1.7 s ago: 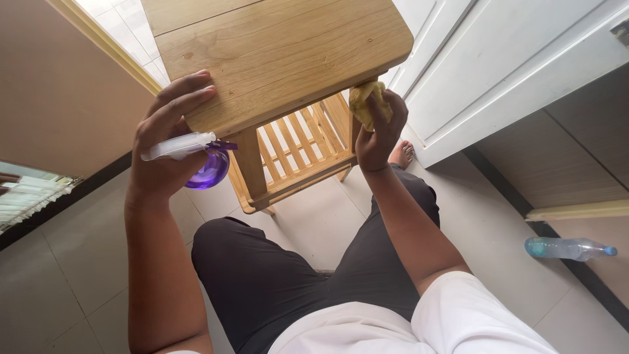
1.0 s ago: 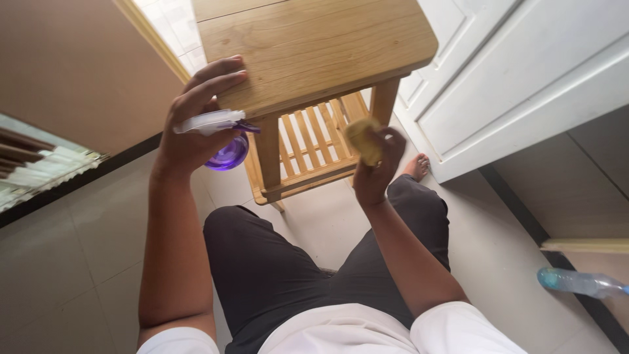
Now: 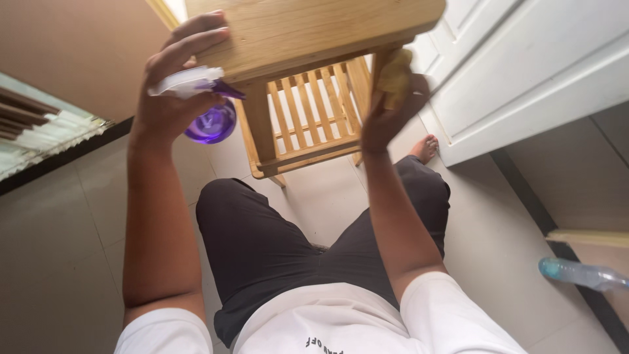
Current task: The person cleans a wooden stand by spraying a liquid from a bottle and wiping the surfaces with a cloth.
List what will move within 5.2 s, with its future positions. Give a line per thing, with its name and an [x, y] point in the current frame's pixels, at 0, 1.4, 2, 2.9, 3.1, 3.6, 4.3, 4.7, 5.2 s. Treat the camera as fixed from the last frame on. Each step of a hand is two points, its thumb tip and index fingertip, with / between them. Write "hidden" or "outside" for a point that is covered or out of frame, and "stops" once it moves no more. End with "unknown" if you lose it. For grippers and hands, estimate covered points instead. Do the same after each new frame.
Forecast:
purple spray bottle: [206, 110] [210, 109] [206, 113] [197, 117] stops
yellow cloth: [394, 79] [363, 139] [294, 132] [276, 174] [277, 146] [275, 169] [283, 151] [382, 114] [286, 112]
left hand: [230, 103]/[225, 40] [225, 94]/[225, 40] [224, 95]/[224, 42] [214, 100]/[225, 43] [218, 98]/[228, 40] [214, 98]/[225, 41] [214, 99]/[224, 43] [222, 98]/[226, 41] [217, 99]/[228, 42]
right hand: [389, 90]/[417, 78] [354, 143]/[379, 136] [287, 134]/[304, 113] [283, 174]/[269, 167] [280, 150]/[268, 136] [277, 170]/[271, 157] [280, 159]/[285, 138] [372, 117]/[403, 107] [281, 121]/[293, 91]

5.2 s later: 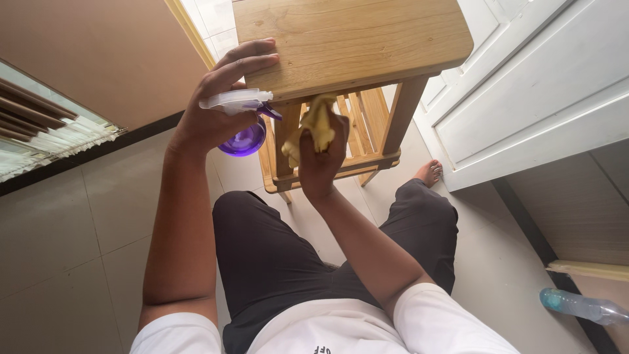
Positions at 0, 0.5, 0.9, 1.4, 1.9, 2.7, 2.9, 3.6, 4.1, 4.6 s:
purple spray bottle: [241, 126] [237, 127] [232, 131] [226, 133] [220, 131] [232, 128] [231, 130] [242, 130] [252, 125] [253, 123]
yellow cloth: [314, 126] [501, 83] [340, 96] [450, 69] [314, 116] [289, 120] [441, 68] [361, 141] [342, 131] [375, 124]
left hand: [256, 111]/[276, 61] [248, 118]/[274, 64] [265, 119]/[274, 65] [273, 117]/[268, 64] [244, 123]/[261, 68] [248, 120]/[269, 66] [245, 121]/[268, 68] [260, 119]/[274, 70] [272, 115]/[276, 71] [267, 117]/[274, 68]
right hand: [308, 134]/[324, 107] [476, 94]/[516, 72] [320, 118]/[350, 76] [447, 79]/[460, 40] [313, 126]/[313, 83] [305, 125]/[295, 92] [425, 88]/[427, 38] [365, 149]/[354, 117] [339, 136]/[351, 113] [394, 111]/[379, 97]

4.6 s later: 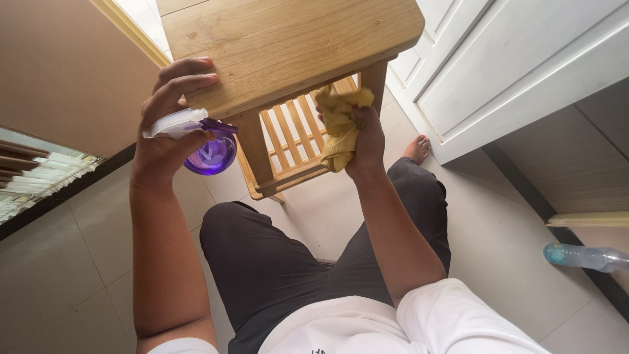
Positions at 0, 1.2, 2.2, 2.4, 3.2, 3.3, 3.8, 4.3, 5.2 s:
yellow cloth: [340, 123] [355, 119] [372, 97] [308, 118] [326, 108] [287, 130] [382, 87] [411, 98] [382, 92]
right hand: [357, 108]/[341, 95] [377, 100]/[367, 93] [377, 88]/[385, 84] [296, 115]/[311, 101] [313, 118]/[337, 97] [284, 147]/[294, 129] [385, 78]/[401, 73] [417, 89]/[428, 85] [384, 82]/[391, 75]

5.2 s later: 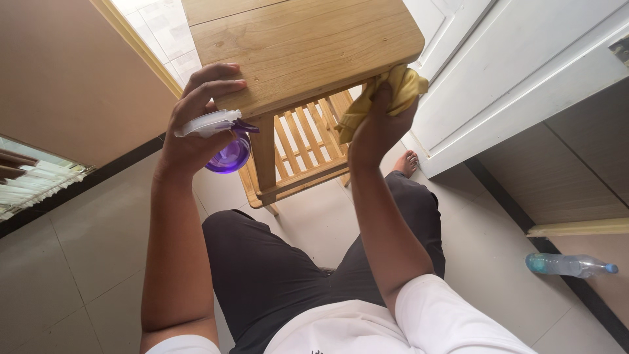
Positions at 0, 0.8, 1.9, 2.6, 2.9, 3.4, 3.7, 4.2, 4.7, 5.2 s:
purple spray bottle: [223, 147] [223, 150] [231, 147] [232, 147] [230, 150] [224, 153] [206, 145] [209, 140] [193, 153] [257, 213]
yellow cloth: [386, 96] [433, 33] [259, 102] [402, 59] [343, 83] [393, 43] [378, 38] [350, 39] [307, 62] [329, 56]
left hand: [240, 132]/[244, 85] [232, 134]/[243, 90] [242, 129]/[243, 87] [243, 130]/[250, 88] [237, 135]/[249, 90] [238, 137]/[226, 56] [224, 131]/[202, 44] [229, 123]/[221, 59] [203, 142]/[190, 80] [259, 197]/[253, 172]
right hand: [388, 87]/[394, 81] [452, 12]/outside [263, 111]/[267, 103] [383, 77]/[419, 55] [342, 100]/[351, 62] [405, 22]/[399, 5] [365, 57]/[387, 23] [347, 50]/[348, 31] [318, 54]/[300, 30] [336, 16]/[336, 8]

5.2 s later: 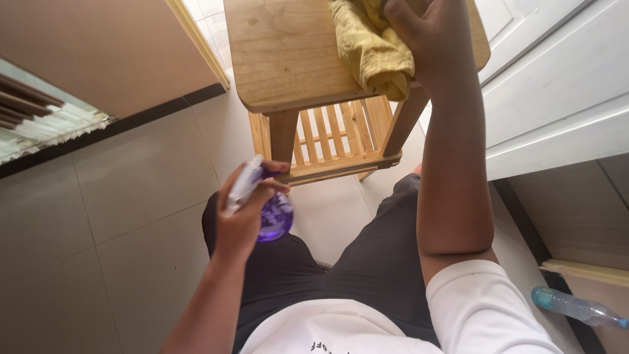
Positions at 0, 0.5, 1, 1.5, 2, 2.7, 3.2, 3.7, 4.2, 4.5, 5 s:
purple spray bottle: [265, 205] [325, 192] [321, 178] [308, 174] [309, 157] [288, 150] [292, 162] [233, 120] [234, 110] stops
yellow cloth: [371, 49] [358, 44] [380, 34] [392, 28] [396, 44] [405, 43] [403, 45] [395, 36] [272, 91] [343, 65] [387, 6]
left hand: [270, 188]/[268, 161] [328, 159]/[329, 142] [329, 132]/[331, 105] [316, 124]/[311, 95] [316, 113]/[324, 90] [304, 97]/[313, 100] [309, 114]/[307, 104] [228, 76]/[231, 71] [247, 70]/[247, 44] [246, 70]/[243, 57] [240, 67]/[240, 37]
right hand: [389, 6]/outside outside/[374, 8] outside outside [432, 5]/outside [440, 0]/outside [438, 5]/outside [387, 28]/outside [274, 86]/[259, 46] [353, 58]/[342, 20] [385, 14]/outside

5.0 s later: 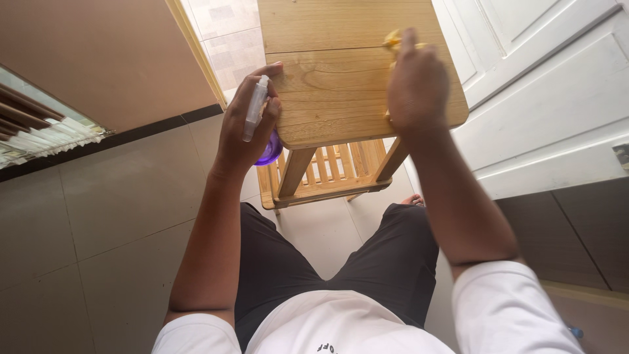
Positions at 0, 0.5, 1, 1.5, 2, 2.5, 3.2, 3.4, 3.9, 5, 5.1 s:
yellow cloth: [397, 54] [306, 90] [432, 60] [315, 85] [376, 30] [399, 77] [293, 56] [312, 33] [418, 0] [433, 88] [437, 89]
left hand: [278, 99]/[279, 74] [280, 98]/[280, 73] [281, 99]/[281, 89] [278, 96]/[281, 75] [279, 97]/[282, 80] [277, 98]/[278, 85] [278, 98]/[275, 72] [278, 100]/[278, 75] [274, 101]/[275, 86] [279, 100]/[281, 88] [278, 98]/[280, 93]
right hand: [395, 60]/[411, 33] [309, 98]/[316, 69] [431, 52]/[443, 31] [311, 100]/[321, 67] [382, 42]/[386, 23] [383, 89]/[386, 68] [280, 37]/[285, 10] [299, 27]/[315, 3] outside [418, 61]/[461, 10] [442, 45]/outside

